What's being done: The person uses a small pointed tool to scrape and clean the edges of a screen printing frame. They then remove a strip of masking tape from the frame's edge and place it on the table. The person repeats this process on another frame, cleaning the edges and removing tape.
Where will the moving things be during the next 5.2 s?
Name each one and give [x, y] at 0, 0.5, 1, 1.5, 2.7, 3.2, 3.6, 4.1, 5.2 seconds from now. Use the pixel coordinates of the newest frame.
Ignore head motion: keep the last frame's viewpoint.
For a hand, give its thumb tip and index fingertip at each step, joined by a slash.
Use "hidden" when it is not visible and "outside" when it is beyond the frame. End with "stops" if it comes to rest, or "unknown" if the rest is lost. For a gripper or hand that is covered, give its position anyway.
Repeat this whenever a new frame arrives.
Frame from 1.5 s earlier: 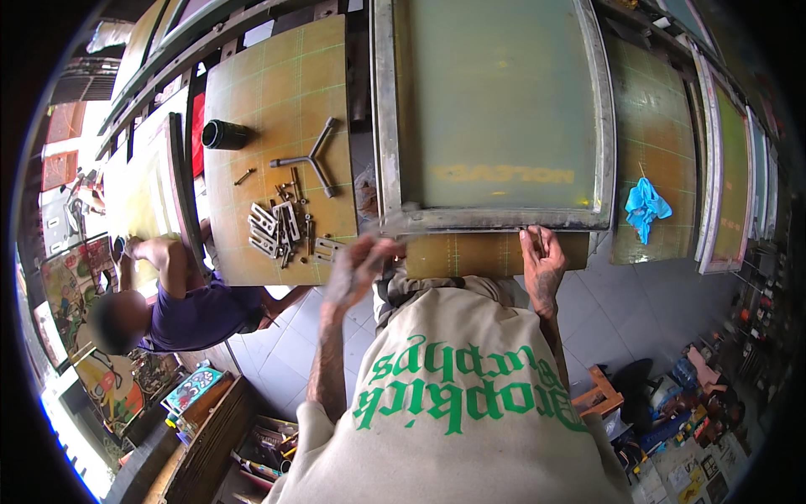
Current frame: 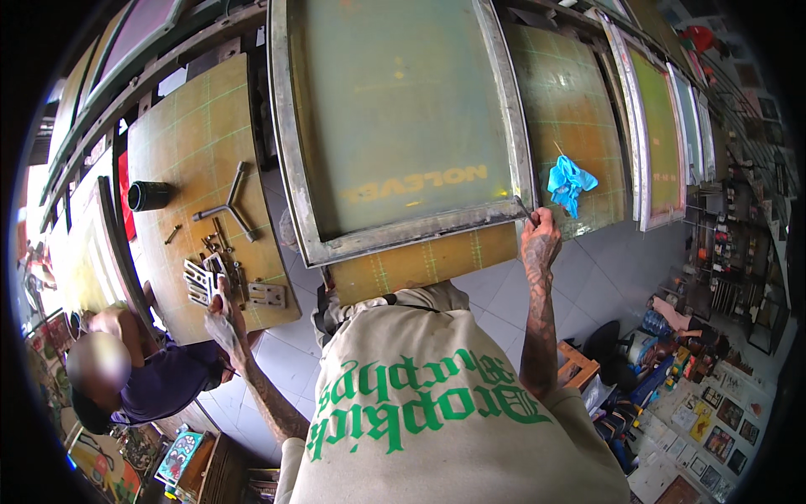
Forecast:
small metal wrench: [525, 210] [470, 233] [415, 256] [429, 236] [430, 231] [398, 264] [431, 254] [446, 245] [451, 226]
left hand: [220, 281]/[230, 298] [369, 252]/[369, 253] [327, 266]/[321, 256] [241, 256]/[230, 252] [336, 255]/[324, 247] stops
right hand: [529, 221]/[535, 214] [439, 239]/[438, 239] [404, 257]/[404, 248] [424, 243]/[432, 240] [429, 242]/[439, 237] [415, 265]/[418, 263] [431, 260]/[433, 260] [446, 256]/[448, 260] [444, 233]/[454, 235]

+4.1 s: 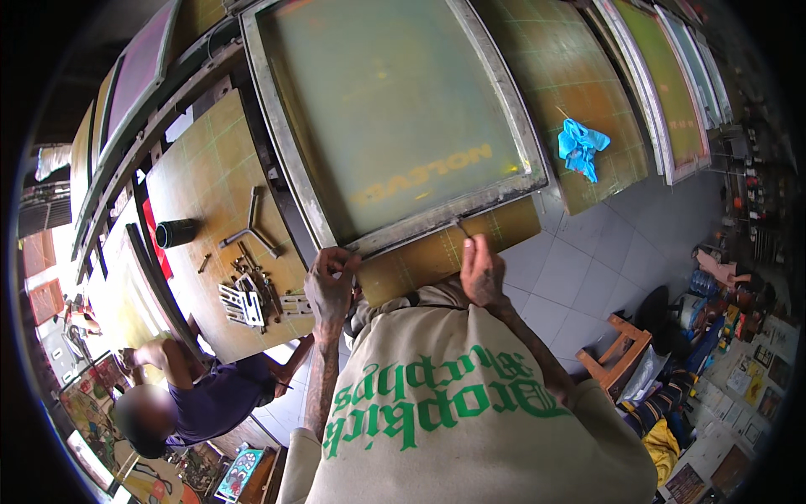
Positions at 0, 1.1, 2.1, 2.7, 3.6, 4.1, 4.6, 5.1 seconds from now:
small metal wrench: [465, 232] [466, 212] [555, 190] [502, 193] [385, 205] [551, 194] [547, 191] [546, 202]
left hand: [356, 260]/[345, 257] [357, 260]/[345, 258] [357, 260]/[345, 259] [366, 261]/[353, 259] [364, 255]/[352, 248] [530, 189]/[535, 174] [537, 178]/[539, 164] [536, 183]/[537, 164]
right hand: [466, 242]/[469, 247] [460, 220]/[471, 221] [549, 187]/[553, 192] [404, 194]/[407, 189] [398, 209]/[405, 217] [560, 196]/[564, 202] [551, 190]/[556, 196] [543, 197]/[542, 203]

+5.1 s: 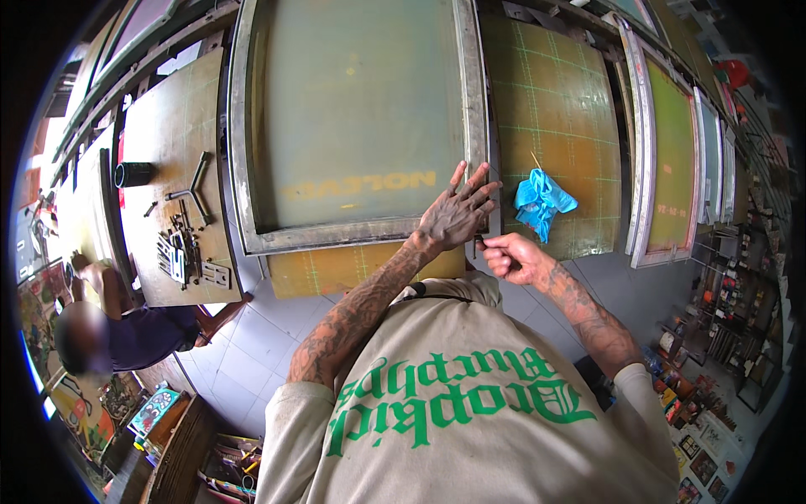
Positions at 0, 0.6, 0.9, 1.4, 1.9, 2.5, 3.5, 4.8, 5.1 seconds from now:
small metal wrench: [486, 246] [483, 242] [481, 245] [477, 251] [342, 269] [279, 261] hidden [276, 267] [297, 266]
left hand: [482, 224]/[491, 205] [483, 224]/[482, 208] [480, 220]/[483, 206] [425, 202]/[437, 189] [247, 210]/[246, 197] [337, 247]/[357, 213] [345, 255]/[374, 256] [231, 233]/[234, 221] [275, 255]/[276, 249]
right hand: [486, 240]/[481, 246] [489, 239]/[488, 239] [461, 245]/[462, 257] [483, 255]/[470, 252] [364, 275]/[356, 283] [297, 258]/[291, 267] [272, 254]/[275, 257] [272, 281]/[272, 286] [305, 267]/[315, 252]

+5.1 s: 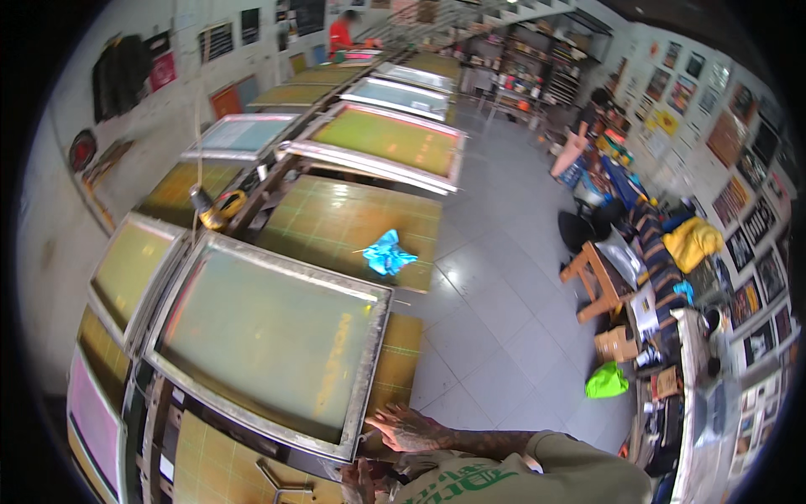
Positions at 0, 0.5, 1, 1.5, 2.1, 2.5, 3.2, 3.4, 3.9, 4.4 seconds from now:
small metal wrench: [376, 441] [383, 409] stops
left hand: [367, 466]/[364, 465] [351, 456]/[355, 460] [348, 459]/[347, 460] [334, 467]/[339, 461] [321, 475]/[332, 463] [329, 473]/[332, 464] [353, 466]/[343, 464] [358, 464]/[341, 463] [362, 462]/[343, 460] [368, 459]/[350, 459]
right hand: [382, 439]/[373, 426] [366, 467]/[358, 456] [368, 470]/[359, 453] [368, 477]/[357, 464] [383, 458]/[378, 445] [385, 451]/[382, 439] [376, 472]/[374, 462] [380, 474]/[377, 465] [378, 469]/[376, 461] [386, 463]/[384, 458]

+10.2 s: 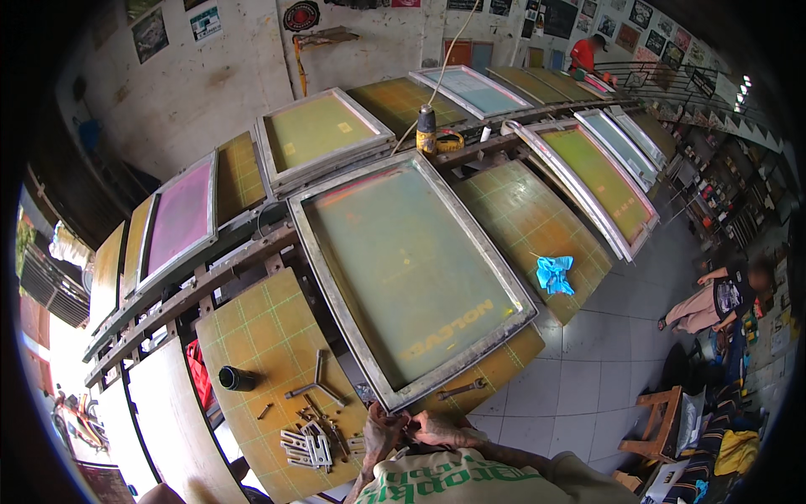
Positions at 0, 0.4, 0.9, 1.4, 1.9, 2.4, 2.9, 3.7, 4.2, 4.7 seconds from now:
long metal bolt: [398, 420] [400, 419] [399, 420] [401, 420] [366, 421] [307, 418] hidden hidden hidden hidden
left hand: [407, 419]/[390, 405] [406, 418]/[392, 405] [408, 419]/[396, 406] [410, 420]/[399, 409] [371, 419]/[357, 408] [315, 420]/[293, 409] [355, 399]/[339, 387] [404, 379]/[369, 368] [526, 335]/[527, 328] [531, 323]/[536, 331]
right hand: [412, 434]/[412, 426] [415, 436]/[413, 429] [414, 434]/[415, 427] [413, 432]/[416, 426] [438, 409]/[441, 415] [503, 365]/[501, 371] [538, 331]/[542, 326] [534, 337]/[535, 338] [535, 336]/[536, 343] [542, 330]/[537, 339]

